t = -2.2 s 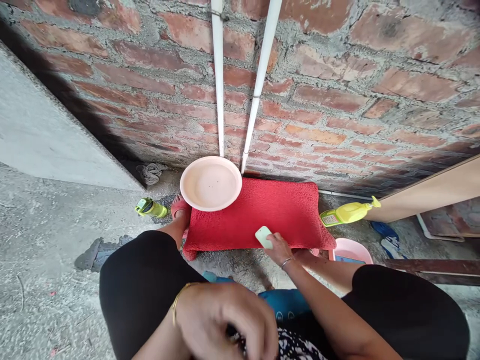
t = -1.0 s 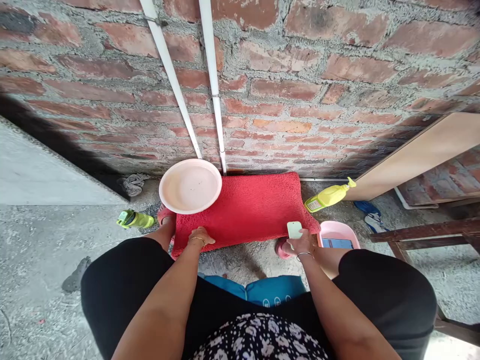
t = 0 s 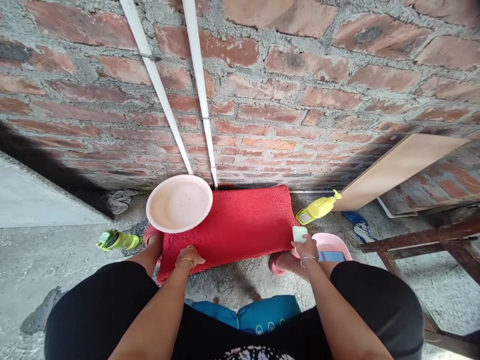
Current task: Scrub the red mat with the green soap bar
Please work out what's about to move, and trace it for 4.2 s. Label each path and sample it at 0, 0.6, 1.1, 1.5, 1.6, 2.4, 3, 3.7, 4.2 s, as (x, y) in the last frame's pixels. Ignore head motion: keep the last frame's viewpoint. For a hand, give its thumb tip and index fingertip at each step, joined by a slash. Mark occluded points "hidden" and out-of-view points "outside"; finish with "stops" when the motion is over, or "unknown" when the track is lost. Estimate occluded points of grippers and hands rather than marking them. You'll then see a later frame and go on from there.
pale green soap bar: (300, 235) (255, 259) (269, 240) (280, 224) (280, 224) (275, 220) (268, 201) (266, 181) (254, 175)
left hand: (203, 263)/(196, 252) (204, 262)/(197, 254) (240, 253)/(236, 254) (292, 291)/(293, 280) (290, 291)/(293, 284) (306, 321)/(309, 314) (289, 286)/(289, 283) (310, 357)/(325, 326) (302, 345)/(315, 322)
right hand: (292, 242)/(299, 236) (265, 266)/(257, 256) unknown

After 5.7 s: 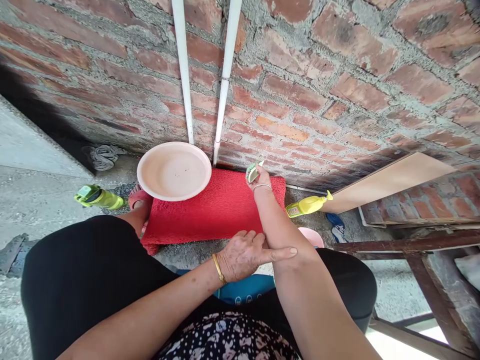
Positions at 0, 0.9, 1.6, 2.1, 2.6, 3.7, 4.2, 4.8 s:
pale green soap bar: (253, 173) (266, 176) (246, 191) (255, 187) (262, 187) (252, 189) (250, 201) (205, 204)
left hand: (260, 247)/(295, 251) (263, 241)/(257, 250) (242, 239)/(242, 231) (191, 184)/(190, 185) (235, 194)/(236, 200) (261, 221)/(269, 215) (201, 230)/(196, 223) (194, 235)/(179, 221)
right hand: (257, 163)/(255, 167) (274, 170)/(269, 174) (240, 199)/(247, 194) (257, 180)/(257, 182) (267, 180)/(263, 183) (254, 178)/(253, 182) (245, 210)/(250, 203) (207, 212)/(209, 203)

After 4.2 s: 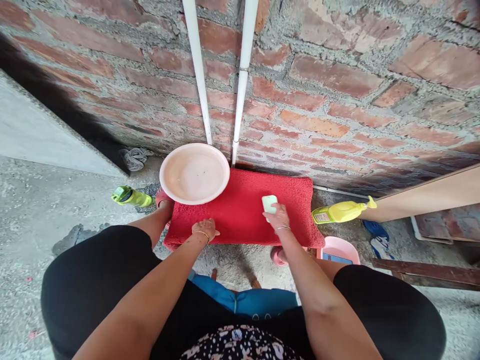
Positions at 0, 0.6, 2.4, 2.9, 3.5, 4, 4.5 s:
pale green soap bar: (270, 205) (222, 207) (241, 222) (274, 225) (310, 230) (224, 236) (293, 218)
left hand: (218, 233)/(213, 225) (212, 237)/(198, 221) (215, 230)/(197, 204) stops
right hand: (264, 214)/(270, 206) (224, 216)/(226, 206) (244, 233)/(246, 223) unknown

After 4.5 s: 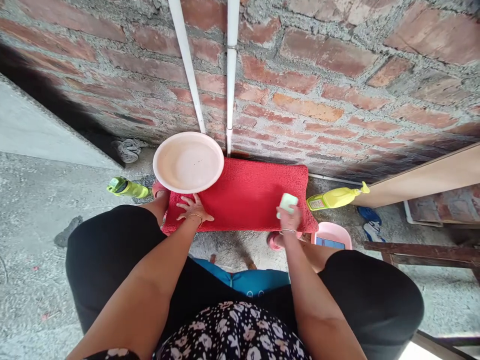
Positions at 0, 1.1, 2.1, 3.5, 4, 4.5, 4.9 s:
pale green soap bar: (288, 205) (239, 206) (269, 190) (250, 192) stops
right hand: (278, 210)/(287, 206) (240, 216)/(241, 208) (263, 197)/(269, 191) unknown

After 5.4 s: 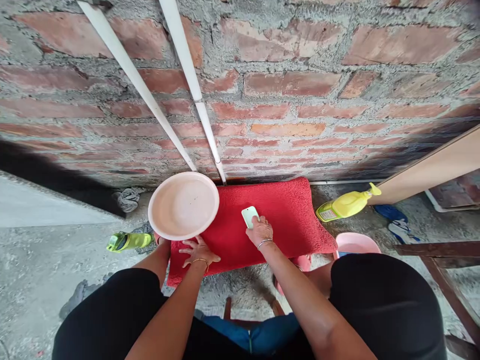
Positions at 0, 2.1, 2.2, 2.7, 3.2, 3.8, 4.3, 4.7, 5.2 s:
pale green soap bar: (251, 217) (309, 239) (275, 240) (314, 241) (237, 237) (251, 235) (273, 218) (289, 223) (251, 216)
right hand: (248, 229)/(252, 221) (301, 249)/(307, 243) (275, 257)/(278, 246) (306, 248)/(315, 245) (243, 252)/(243, 240) (251, 250)/(254, 240) (271, 231)/(276, 222) (282, 236)/(288, 230) (252, 231)/(255, 221)

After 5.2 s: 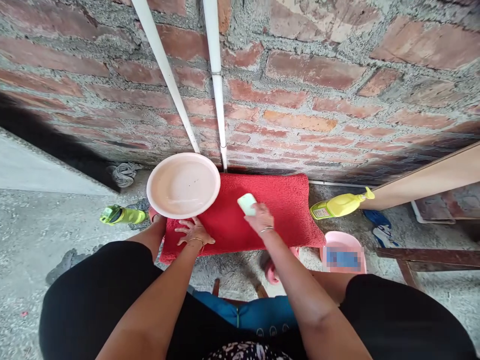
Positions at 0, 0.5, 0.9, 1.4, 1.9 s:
pale green soap bar: (248, 205) (289, 216) (216, 225) (270, 212) (299, 215)
right hand: (248, 218)/(252, 209) (271, 224)/(279, 219) (222, 237)/(221, 228) (266, 223)/(271, 215) (290, 221)/(299, 218)

